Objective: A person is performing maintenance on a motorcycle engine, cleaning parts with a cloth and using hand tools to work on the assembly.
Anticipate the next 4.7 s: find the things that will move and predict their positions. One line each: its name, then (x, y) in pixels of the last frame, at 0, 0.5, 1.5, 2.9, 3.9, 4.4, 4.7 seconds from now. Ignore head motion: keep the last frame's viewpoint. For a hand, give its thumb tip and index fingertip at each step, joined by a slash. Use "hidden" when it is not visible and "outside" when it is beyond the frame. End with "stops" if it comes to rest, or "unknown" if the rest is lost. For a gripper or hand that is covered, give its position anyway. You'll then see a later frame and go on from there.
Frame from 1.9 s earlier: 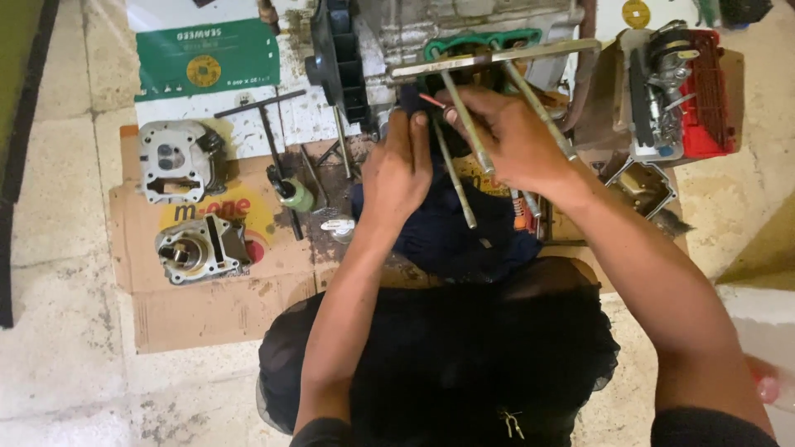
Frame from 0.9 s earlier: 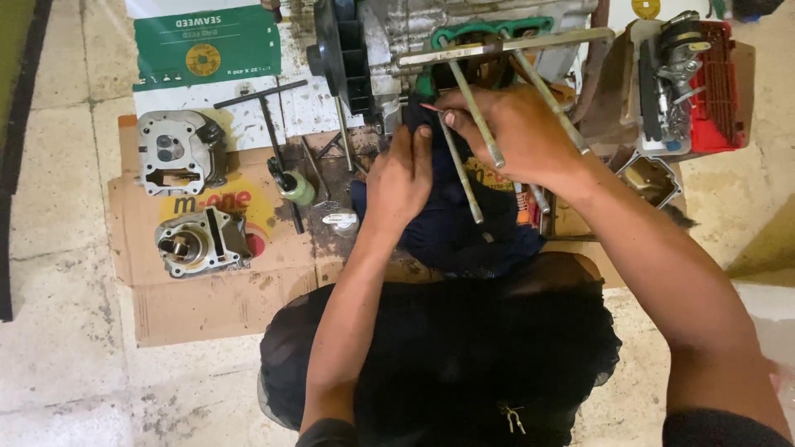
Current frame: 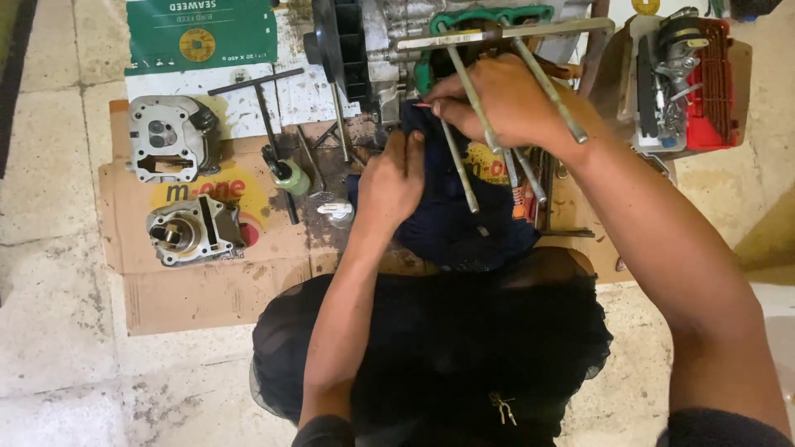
dark blue cloth: (452, 209) (460, 225) (428, 209) (443, 225) (445, 217) (446, 236) (436, 245)
thin red-tipped scraper tool: (432, 108) (484, 122) (449, 157) (481, 215) (526, 194) hidden hidden
curved knife with orange handle: (518, 192) (518, 192) (518, 192) (518, 192) (518, 192) (528, 222) (449, 248)
left hand: (419, 139)/(412, 158) (436, 203)/(424, 223) (416, 129)/(411, 150) (432, 208)/(431, 217) (446, 249)/(446, 213) (467, 262)/(456, 241) (471, 262)/(475, 261)
right hand: (434, 106)/(426, 101) (507, 151)/(491, 112) (447, 162)/(447, 147) (479, 219)/(480, 201) (514, 217)/(525, 218) (526, 252)/(541, 231) (457, 286)/(466, 263)

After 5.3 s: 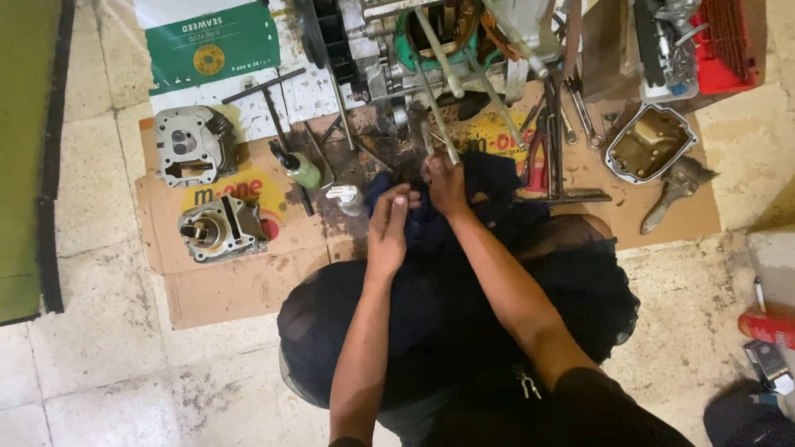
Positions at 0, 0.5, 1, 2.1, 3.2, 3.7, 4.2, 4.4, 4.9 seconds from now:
dark blue cloth: (435, 201) (434, 199) (432, 204) (434, 211) (468, 201) stops
curved knife with orange handle: (430, 149) (437, 169) (430, 163) (455, 170) (418, 187) (404, 146) (401, 155) stops
small paintbrush: hidden hidden (411, 187) (412, 195) (398, 206) (396, 195) (394, 183) stops
left hand: (400, 197)/(409, 187) (418, 218)/(410, 203) (438, 261)/(432, 242) (442, 263)/(433, 251) (417, 201)/(399, 196) (413, 146)/(404, 138) (407, 157)/(403, 153) (411, 163)/(408, 159) (403, 160)/(403, 157)
right hand: (431, 156)/(423, 176) (443, 178)/(437, 196) (437, 178)/(433, 199) (459, 179)/(441, 198) (414, 209)/(422, 215) (419, 160)/(414, 167) (395, 163)/(399, 180) (396, 173)/(406, 190) (398, 182)/(405, 195)

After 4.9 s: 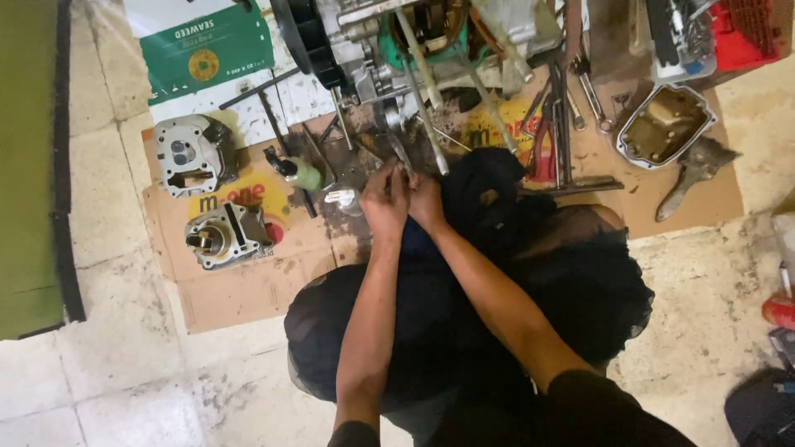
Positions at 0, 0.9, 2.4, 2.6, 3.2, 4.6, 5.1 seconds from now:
dark blue cloth: (472, 194) (472, 194) (472, 194) (472, 194) (458, 212) (440, 219) (437, 209)
curved knife with orange handle: (404, 159) (420, 176) (532, 152) (528, 163) (527, 156) stops
small paintbrush: (390, 189) (412, 196) (430, 205) (436, 204) hidden hidden hidden
left hand: (398, 164)/(398, 160) (407, 165)/(395, 158) (469, 238)/(464, 232) (470, 229)/(463, 227) (445, 209)/(444, 214) (409, 206)/(412, 200) (480, 244)/(440, 199)
right hand: (399, 181)/(407, 194) (428, 211)/(432, 201) (544, 179)/(557, 156) (547, 184)/(560, 166) (520, 201)/(522, 188) (502, 205)/(511, 188) (497, 210)/(504, 199)

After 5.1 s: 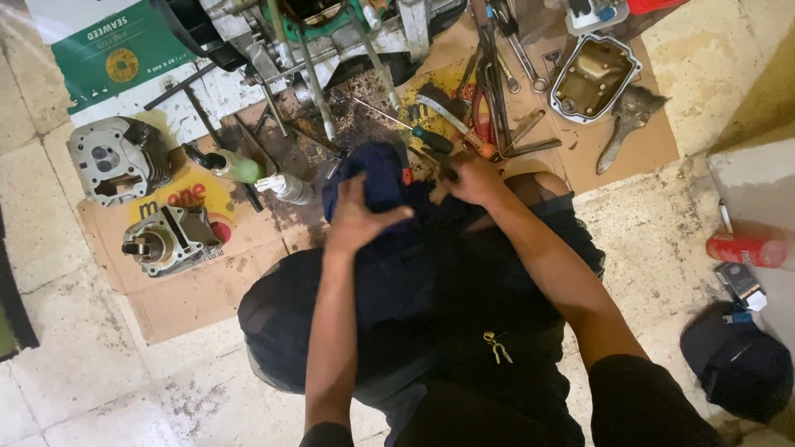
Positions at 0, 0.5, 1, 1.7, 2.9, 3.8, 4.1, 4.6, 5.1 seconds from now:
dark blue cloth: (375, 186) (383, 185) (325, 164) (317, 166) (376, 191) (393, 198) (381, 191) (390, 169) (375, 184)
thin red-tipped scraper tool: hidden hidden hidden hidden (551, 104) (442, 151) (452, 111) (451, 106) (416, 37)
curved knife with orange handle: (458, 125) (458, 125) (458, 125) (451, 120) (486, 97) stops
left hand: (415, 216)/(374, 176) (383, 203)/(366, 179) (289, 166)/(266, 155) (276, 181)/(250, 160) (359, 179)/(347, 170) (402, 141)/(397, 146) (434, 97)/(430, 98) (401, 81)/(403, 76) (400, 61)/(393, 37)
right hand: (438, 180)/(445, 169) (438, 181)/(440, 161) (442, 159)/(452, 145) (466, 153)/(478, 125) (535, 116)/(544, 108) (450, 174)/(449, 161) (438, 110)/(440, 98) (447, 124)/(455, 106) (423, 47)/(417, 28)

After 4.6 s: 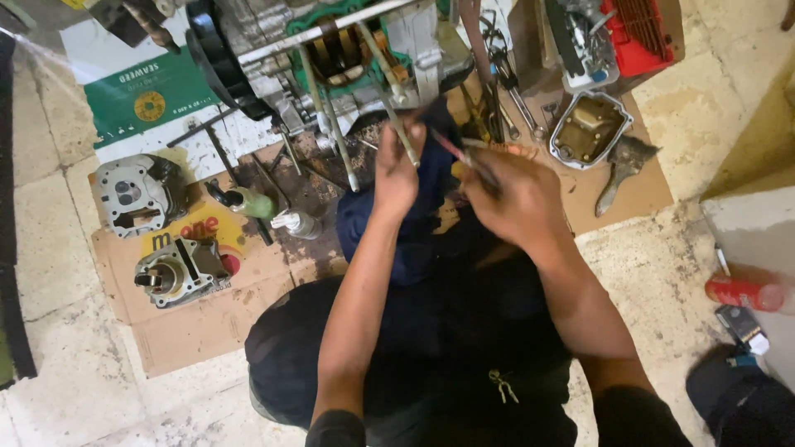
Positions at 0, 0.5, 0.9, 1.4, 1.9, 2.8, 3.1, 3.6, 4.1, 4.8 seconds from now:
dark blue cloth: (404, 211) (390, 227) (385, 226) (391, 216) (392, 215) (390, 225) (399, 216) (405, 204) (404, 204) (397, 213)
thin red-tipped scraper tool: (465, 159) (433, 98) (434, 96) (434, 93) hidden hidden (431, 108) (450, 122) (434, 112) hidden
left hand: (417, 134)/(419, 129) (418, 118)/(412, 98) (418, 117)/(402, 98) (422, 101)/(415, 83) (422, 110)/(424, 86) (423, 114)/(419, 85) (415, 130)/(409, 101) (404, 127)/(402, 121) (398, 108)/(387, 101) (423, 99)/(410, 84)
right hand: (461, 175)/(468, 159) (439, 107)/(434, 90) (430, 108)/(439, 102) (432, 97)/(426, 82) (434, 108)/(445, 104) (429, 105)/(424, 100) (429, 115)/(418, 105) (455, 134)/(449, 120) (423, 125)/(449, 132) (422, 110)/(432, 101)

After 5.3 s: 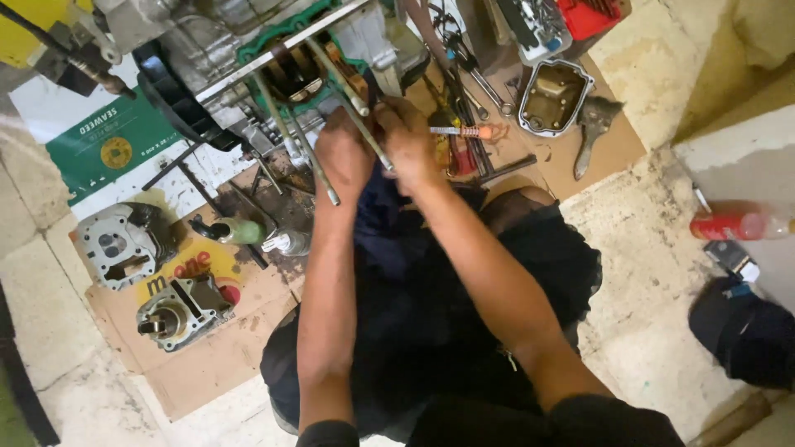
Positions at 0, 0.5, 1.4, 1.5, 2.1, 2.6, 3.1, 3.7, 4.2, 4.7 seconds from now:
dark blue cloth: (383, 223) (382, 224) (387, 211) (391, 207) (386, 215) (383, 220) (385, 218) (371, 221) (376, 217) (382, 213)
thin red-tipped scraper tool: hidden (388, 114) (402, 112) (411, 105) hidden hidden hidden hidden (381, 66) (427, 99)
left hand: (374, 111)/(371, 105) (382, 117)/(382, 81) (395, 114)/(383, 100) (390, 113)/(382, 81) (388, 111)/(385, 119) (385, 115)/(374, 93) (380, 118)/(368, 96) (391, 114)/(359, 97) (382, 109)/(371, 101) (382, 138)/(374, 135)
right hand: (381, 107)/(370, 108) (381, 109)/(382, 101) (387, 108)/(384, 99) (393, 106)/(390, 100) (389, 100)/(387, 89) (428, 104)/(401, 88) (421, 108)/(429, 126) (404, 89)/(406, 85) (391, 72)/(380, 74) (446, 124)/(431, 104)

